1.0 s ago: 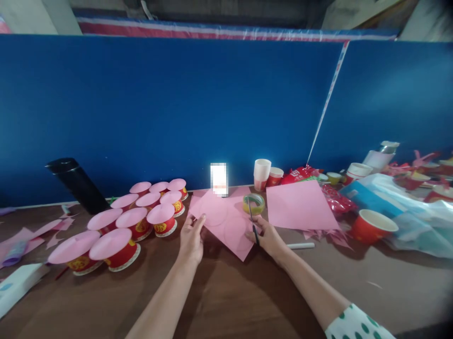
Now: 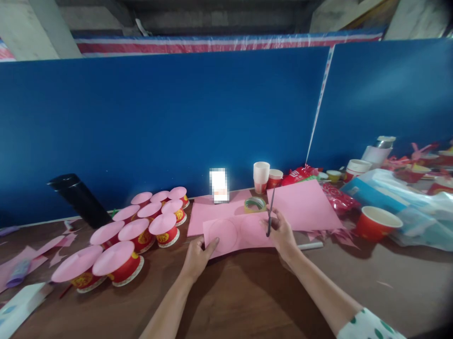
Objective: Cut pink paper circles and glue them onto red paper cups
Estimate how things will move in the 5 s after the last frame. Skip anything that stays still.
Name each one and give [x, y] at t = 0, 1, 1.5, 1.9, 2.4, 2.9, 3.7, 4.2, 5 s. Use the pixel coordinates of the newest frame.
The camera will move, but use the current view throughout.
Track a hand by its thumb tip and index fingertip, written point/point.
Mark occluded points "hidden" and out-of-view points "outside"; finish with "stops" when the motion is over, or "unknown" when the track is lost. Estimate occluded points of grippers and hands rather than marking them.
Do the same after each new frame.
pink paper with traced circle: [237, 233] [214, 215] [219, 220] [218, 222] [216, 224] [215, 226] [215, 227] [219, 230] [220, 231]
black-handled scissors: [270, 218] [243, 248] [244, 247] [244, 248] [244, 248] [244, 248] stops
left hand: [218, 241]/[216, 246] [197, 227]/[199, 225] [206, 231]/[206, 228] [207, 232]/[208, 228] [208, 232]/[209, 228] [208, 233]/[209, 228] [209, 233]/[211, 232] [214, 234]/[217, 232] [215, 236]/[217, 232]
right hand: [260, 221]/[267, 207] [240, 257]/[236, 252] [241, 254]/[236, 248] [242, 255]/[236, 248] [241, 253]/[236, 248] [241, 253]/[239, 250] [241, 254]/[239, 250] [242, 249]/[243, 253] [240, 250]/[246, 256]

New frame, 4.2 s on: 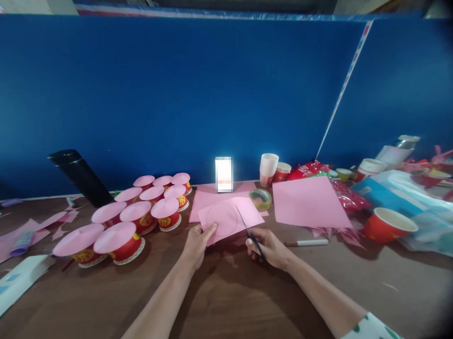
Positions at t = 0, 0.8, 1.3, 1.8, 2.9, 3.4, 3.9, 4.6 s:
pink paper with traced circle: [222, 218] [223, 220] [223, 220] [223, 221] [228, 229] [227, 228] [228, 227] [218, 217]
pink paper offcut: hidden hidden hidden hidden hidden hidden [263, 226] [256, 236]
black-handled scissors: [251, 236] [252, 238] [253, 239] [252, 236] [254, 235] [254, 236] [254, 235] [259, 220]
left hand: [218, 223]/[220, 220] [219, 224]/[221, 221] [218, 224]/[220, 222] [219, 223]/[221, 222] [226, 230]/[226, 236] [226, 230]/[223, 240] [226, 230]/[226, 235] [216, 226]/[213, 219]
right hand: [247, 240]/[246, 244] [244, 240]/[249, 246] [245, 241]/[248, 245] [247, 237]/[251, 246] [248, 235]/[251, 243] [247, 237]/[250, 243] [247, 234]/[249, 238] [260, 228]/[261, 211]

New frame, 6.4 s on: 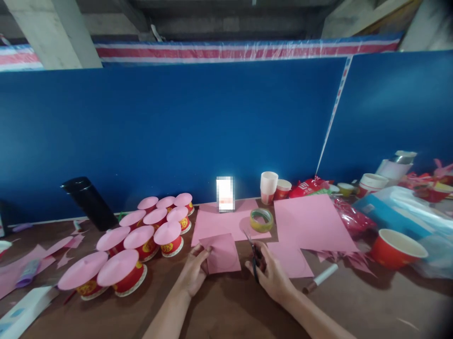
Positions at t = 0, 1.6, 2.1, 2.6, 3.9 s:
pink paper with traced circle: [220, 254] [220, 246] [221, 245] [221, 245] [238, 252]
black-handled scissors: [253, 254] hidden hidden [249, 250] [259, 247]
left hand: [212, 247]/[211, 242] [211, 239]/[209, 238] [211, 239]/[211, 236] [212, 242]/[208, 239] [233, 260]/[235, 250]

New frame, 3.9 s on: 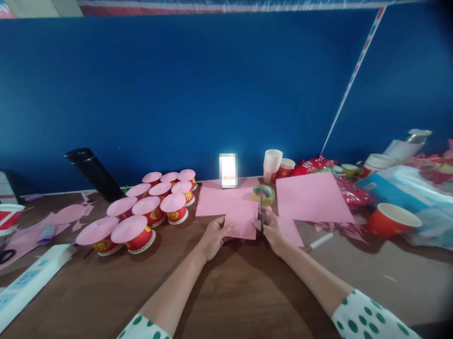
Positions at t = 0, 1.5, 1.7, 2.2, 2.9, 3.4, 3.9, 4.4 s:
pink paper with traced circle: [241, 219] [228, 209] [227, 209] [227, 211] [225, 210] stops
black-handled scissors: [260, 216] [252, 221] [252, 220] [258, 217] [251, 226] stops
left hand: [235, 225]/[237, 218] [229, 217]/[227, 216] stops
right hand: [252, 221]/[255, 208] [247, 226]/[244, 217] [247, 226]/[244, 217] [250, 221]/[251, 214] [245, 230]/[244, 219] [247, 225]/[245, 222] stops

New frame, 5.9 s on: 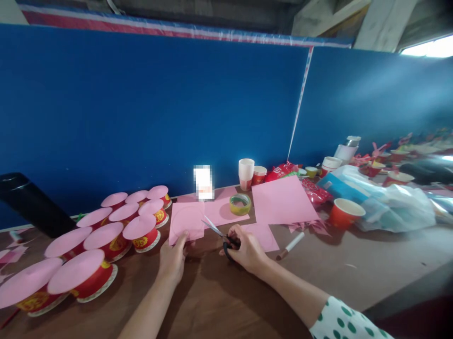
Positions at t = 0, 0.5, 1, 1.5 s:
black-handled scissors: [223, 236] [224, 230] [228, 227] [224, 241]
right hand: [224, 250]/[230, 240] [228, 246]/[229, 236] [233, 238]/[229, 228] [231, 249]/[228, 246]

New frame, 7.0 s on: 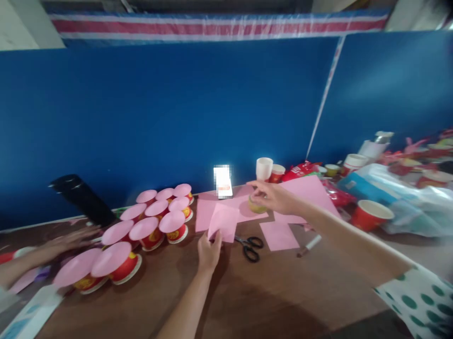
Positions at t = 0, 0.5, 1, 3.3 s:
right hand: [254, 198]/[246, 184] [313, 194]/[321, 184] [313, 199]/[316, 187] unknown

